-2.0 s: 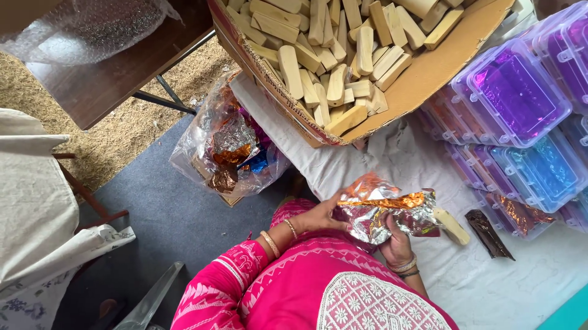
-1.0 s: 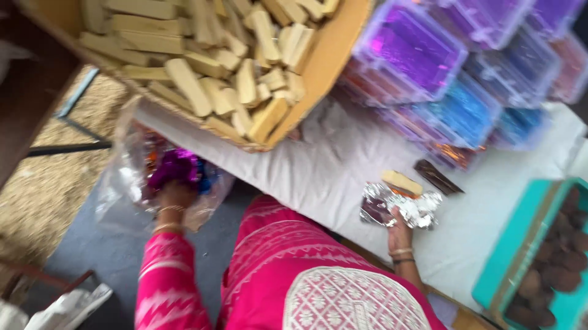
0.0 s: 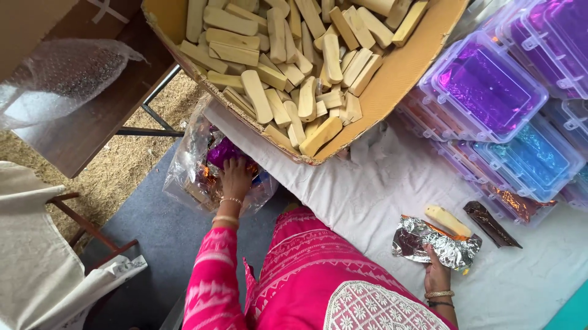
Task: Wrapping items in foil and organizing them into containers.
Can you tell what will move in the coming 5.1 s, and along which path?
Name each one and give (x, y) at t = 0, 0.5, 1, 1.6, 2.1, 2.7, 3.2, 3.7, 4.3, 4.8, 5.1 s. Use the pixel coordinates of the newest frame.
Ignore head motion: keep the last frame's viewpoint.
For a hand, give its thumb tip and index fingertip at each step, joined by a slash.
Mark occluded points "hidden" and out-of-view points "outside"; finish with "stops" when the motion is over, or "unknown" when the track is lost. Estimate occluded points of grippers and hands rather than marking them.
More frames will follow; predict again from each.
orange and silver foil sheet: (435, 244) (430, 248) (423, 236) (435, 249) (445, 246) (427, 240) (421, 234) (437, 236) (437, 239) (426, 235) (428, 234)
pale wooden stick: (447, 221) (447, 221) (447, 221) (447, 221) (447, 221) (447, 221) (459, 227) (474, 259) (449, 227) (440, 228) (439, 226)
left hand: (251, 169)/(245, 159) (253, 165)/(251, 158) (379, 229)/(387, 221) (431, 233)/(430, 231) (444, 237)/(435, 227) (417, 248)/(434, 233) (403, 244)/(421, 222) (416, 243)/(437, 220) (421, 239)/(441, 207) (407, 219)/(417, 205) (412, 216)/(418, 205)
right hand: (431, 248)/(430, 243) (423, 255)/(426, 245) (421, 245)/(420, 237) (456, 261)/(449, 257) (454, 253)/(447, 255) (430, 263)/(435, 247) (461, 243)/(480, 227) (473, 272)/(494, 263) (452, 241)/(469, 225) (444, 242)/(458, 224) (441, 240)/(457, 223)

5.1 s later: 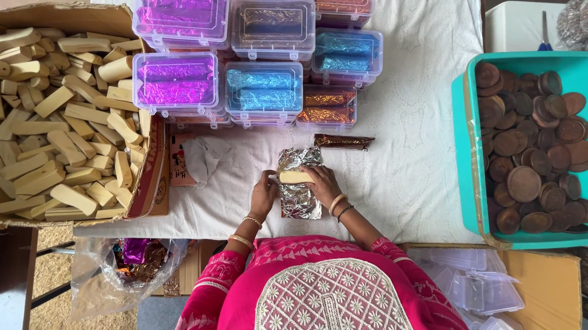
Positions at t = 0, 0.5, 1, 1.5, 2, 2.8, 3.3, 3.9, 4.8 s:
left hand: (276, 185)/(274, 173) (289, 161)/(285, 155) (285, 177)/(289, 172) (285, 185)/(286, 179) (286, 188)/(286, 181) (285, 184)/(279, 182) (298, 186)/(296, 172) (298, 194)/(295, 178) (297, 200)/(296, 174)
right hand: (307, 185)/(301, 166) (320, 173)/(324, 159) (309, 183)/(311, 164) (308, 184)/(310, 179) (308, 188)/(311, 183) (312, 188)/(307, 182) (309, 195)/(308, 186) (311, 193)/(309, 171) (313, 198)/(307, 177)

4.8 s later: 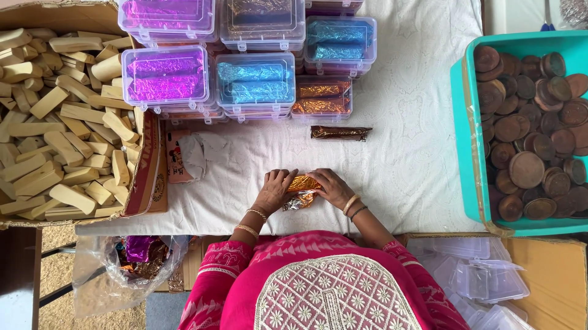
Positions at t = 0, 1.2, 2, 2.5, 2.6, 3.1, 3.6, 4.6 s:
orange and silver foil sheet: (301, 190) (299, 187) (298, 186) (298, 184) (298, 185) (300, 184) (299, 187) (340, 158)
left hand: (297, 195)/(296, 169) (297, 193)/(296, 173) (294, 196)/(298, 177) (297, 210)/(294, 181) (294, 203)/(292, 185) (287, 188)/(282, 184) (287, 194)/(285, 184) (313, 170)/(323, 167)
right hand: (314, 193)/(306, 172) (309, 193)/(308, 189) (309, 192)/(308, 186) (304, 188)/(308, 184) (305, 188)/(308, 184) (306, 190)/(307, 171) (306, 195)/(309, 182) (348, 164)/(342, 156)

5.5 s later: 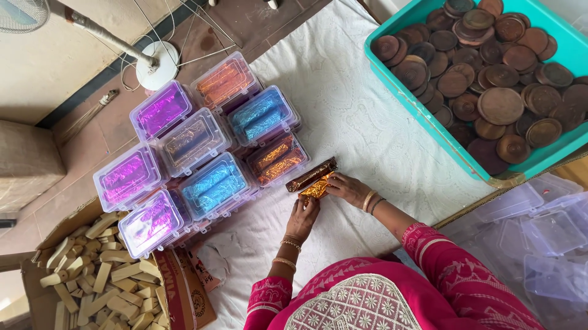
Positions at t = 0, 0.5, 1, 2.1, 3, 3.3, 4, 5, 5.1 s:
clear plastic box: hidden hidden hidden hidden (496, 232) (490, 209) (359, 201) stops
white wiping cloth: (221, 255) (221, 255) (221, 255) (221, 255) (221, 255) (221, 255) (223, 238) (343, 210) (342, 206)
left hand: (310, 213)/(318, 201) (327, 259)/(319, 237) (324, 258)/(318, 238) (308, 279)/(305, 261) (307, 284)/(301, 264) (284, 264)/(283, 255) (232, 239)/(234, 239) (348, 229)/(333, 210) (349, 230)/(331, 209)
right hand: (337, 190)/(327, 188) (362, 213)/(359, 206) (387, 234)/(383, 225) (462, 253)/(493, 252) (516, 234)/(517, 232) (518, 208)/(498, 199) (380, 191)/(390, 177) (349, 228)/(342, 206) (350, 217)/(344, 195)

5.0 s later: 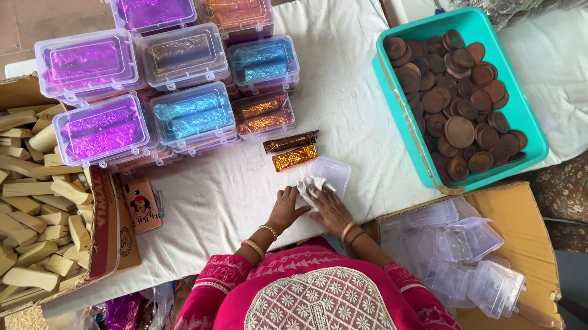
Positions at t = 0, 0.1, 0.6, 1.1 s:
clear plastic box: (329, 182) (329, 182) (331, 186) (322, 192)
right hand: (312, 208)/(312, 186) (315, 198)/(315, 176) (335, 204)/(333, 199) (338, 177)/(339, 166)

